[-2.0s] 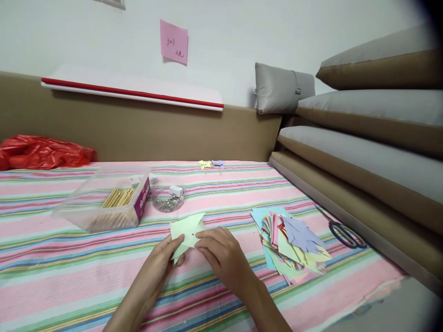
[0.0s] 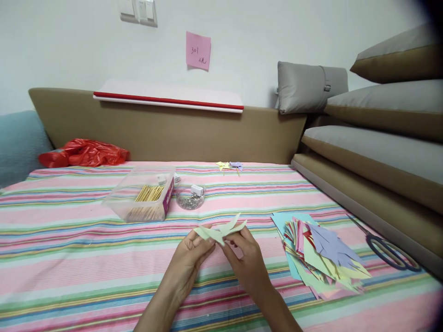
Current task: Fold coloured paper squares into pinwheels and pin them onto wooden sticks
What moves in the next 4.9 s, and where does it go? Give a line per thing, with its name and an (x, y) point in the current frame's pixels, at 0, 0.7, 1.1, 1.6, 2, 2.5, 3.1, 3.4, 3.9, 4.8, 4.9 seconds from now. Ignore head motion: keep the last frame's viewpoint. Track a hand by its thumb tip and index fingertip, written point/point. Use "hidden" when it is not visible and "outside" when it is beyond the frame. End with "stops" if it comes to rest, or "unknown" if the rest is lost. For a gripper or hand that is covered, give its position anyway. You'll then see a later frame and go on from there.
light green paper square: (220, 231) (217, 224) (219, 222) (218, 220) (211, 220) (217, 221) (216, 224) (217, 232) (220, 249) (226, 237) (225, 238)
left hand: (215, 238)/(212, 224) (215, 234)/(218, 234) (217, 234)/(220, 234) (216, 234)/(212, 221) (209, 230)/(210, 238) (215, 234)/(210, 253) (220, 236)/(220, 235) (211, 233)/(212, 237) (218, 245)/(218, 255) (222, 238)/(221, 244) (220, 236)/(220, 244)
right hand: (223, 241)/(218, 242) (219, 242)/(218, 248) (223, 233)/(224, 239) (218, 237)/(218, 243) (218, 239)/(217, 246) (223, 233)/(222, 239) (222, 233)/(229, 239) (249, 219)/(238, 222) (229, 247)/(219, 245) (225, 238)/(219, 235) (225, 238)/(220, 233)

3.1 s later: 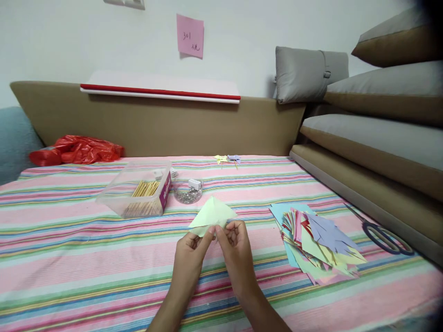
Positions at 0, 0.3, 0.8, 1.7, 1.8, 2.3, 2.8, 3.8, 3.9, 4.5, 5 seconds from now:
light green paper square: (213, 217) (214, 225) (217, 241) (223, 230) (222, 230) (214, 230) (215, 230) (221, 225) (221, 225) (220, 223) (223, 230)
left hand: (217, 229)/(217, 228) (208, 226)/(209, 230) (215, 237)/(216, 248) (218, 231)/(218, 237) (217, 228)/(217, 236) (209, 225)/(205, 236) (210, 226)/(208, 235) (218, 230)/(212, 242) (218, 229)/(214, 241) (220, 232)/(220, 237) (218, 230)/(223, 227)
right hand: (219, 225)/(226, 231) (246, 211)/(235, 215) (225, 239)/(216, 238) (222, 230)/(217, 228) (222, 231)/(218, 226) (227, 232)/(230, 226) (225, 246)/(213, 245) (225, 234)/(225, 239) (224, 234)/(225, 240) (223, 234)/(226, 242) (231, 229)/(223, 231)

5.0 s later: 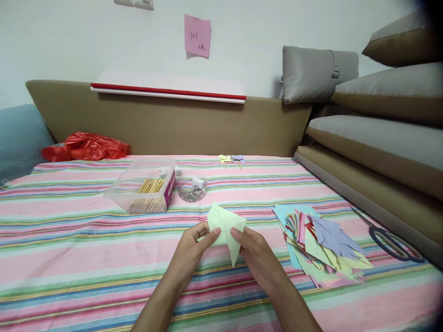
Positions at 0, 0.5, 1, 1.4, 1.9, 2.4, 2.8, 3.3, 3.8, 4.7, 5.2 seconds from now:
light green paper square: (226, 228) (230, 231) (233, 225) (224, 229) (217, 227) (216, 236) (218, 233) (220, 233) (218, 232) (226, 236) (228, 236)
left hand: (221, 228)/(226, 225) (224, 233)/(221, 241) (227, 233)/(225, 222) (224, 226)/(226, 224) (214, 221)/(218, 217) (217, 227)/(219, 231) (219, 231)/(216, 240) (222, 231)/(219, 244) (223, 230)/(226, 236) (223, 232)/(221, 241) (227, 236)/(229, 238)
right hand: (234, 227)/(226, 229) (226, 233)/(225, 230) (235, 223)/(230, 215) (226, 227)/(223, 217) (250, 222)/(245, 217) (232, 253)/(218, 253) (226, 252)/(218, 250) (228, 241)/(230, 242) (228, 238)/(224, 240) (231, 235)/(224, 232) (228, 237)/(224, 233)

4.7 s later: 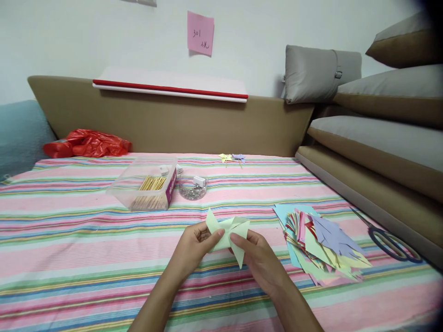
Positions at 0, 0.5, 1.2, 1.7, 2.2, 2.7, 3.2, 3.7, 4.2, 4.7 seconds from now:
light green paper square: (228, 233) (229, 234) (226, 223) (217, 224) (217, 234) (218, 231) (219, 228) (221, 228) (222, 227) (226, 231)
left hand: (225, 230)/(222, 239) (228, 234)/(230, 236) (230, 230)/(230, 226) (217, 221)/(218, 217) (220, 226)/(224, 226) (221, 228)/(222, 232) (224, 228)/(224, 234) (226, 229)/(227, 232) (227, 229)/(231, 225) (228, 231)/(230, 236)
right hand: (232, 233)/(225, 230) (229, 234)/(225, 231) (231, 225)/(227, 218) (238, 222)/(228, 221) (235, 248)/(220, 242) (229, 246)/(224, 249) (229, 237)/(228, 244) (229, 235)/(227, 241) (228, 235)/(229, 241) (231, 232)/(230, 236)

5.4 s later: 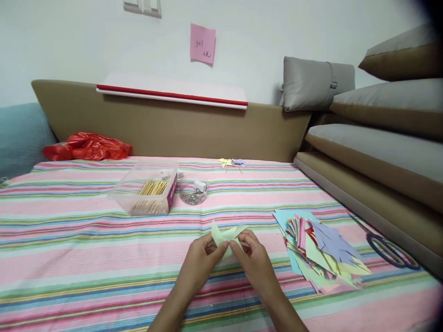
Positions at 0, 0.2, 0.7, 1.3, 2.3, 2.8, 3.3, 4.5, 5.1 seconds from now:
light green paper square: (226, 237) (225, 235) (185, 222) (187, 226) (187, 226) (186, 227) (184, 221) (210, 220) (215, 223)
small metal pin: hidden hidden hidden hidden hidden hidden hidden (247, 222) (223, 232)
left hand: (230, 241)/(228, 249) (230, 239)/(226, 248) (187, 220)/(188, 227) (187, 228)/(181, 239) (185, 227)/(180, 239) (184, 228)/(179, 240) (183, 221)/(177, 234) (216, 224)/(216, 221) (220, 225)/(222, 217)
right hand: (231, 240)/(233, 248) (231, 239)/(229, 243) (203, 186)/(200, 185) (190, 193)/(191, 189) (192, 196)/(192, 191) (190, 196)/(190, 192) (251, 213)/(246, 217) (250, 225)/(245, 222) (228, 232)/(222, 235)

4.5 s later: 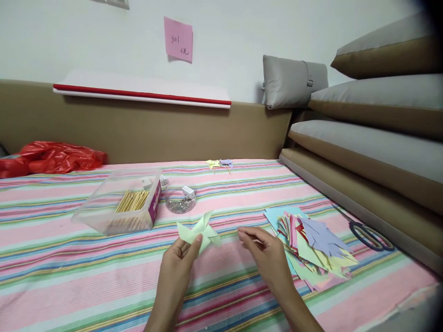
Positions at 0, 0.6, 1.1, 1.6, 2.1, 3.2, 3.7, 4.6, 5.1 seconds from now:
light green paper square: (199, 233) (203, 238) (206, 241) (205, 243) (209, 244) (216, 247) (216, 248) (223, 264) (224, 261)
small metal pin: (238, 231) (213, 247) (212, 248) (215, 248) hidden hidden hidden hidden hidden
left hand: (205, 237)/(205, 233) (209, 240)/(211, 229) (212, 245)/(215, 241) (212, 248)/(214, 249) (215, 251)/(216, 249) (217, 254)/(217, 258) (213, 254)/(218, 254) (208, 260)/(216, 255) (207, 260)/(216, 255)
right hand: (242, 233)/(236, 230) (219, 247)/(212, 251) (219, 249)/(214, 255) (219, 246)/(217, 250) (221, 245)/(220, 248) (221, 247)/(218, 249) (221, 245)/(221, 250) (227, 255)/(221, 255) (225, 256)/(218, 255)

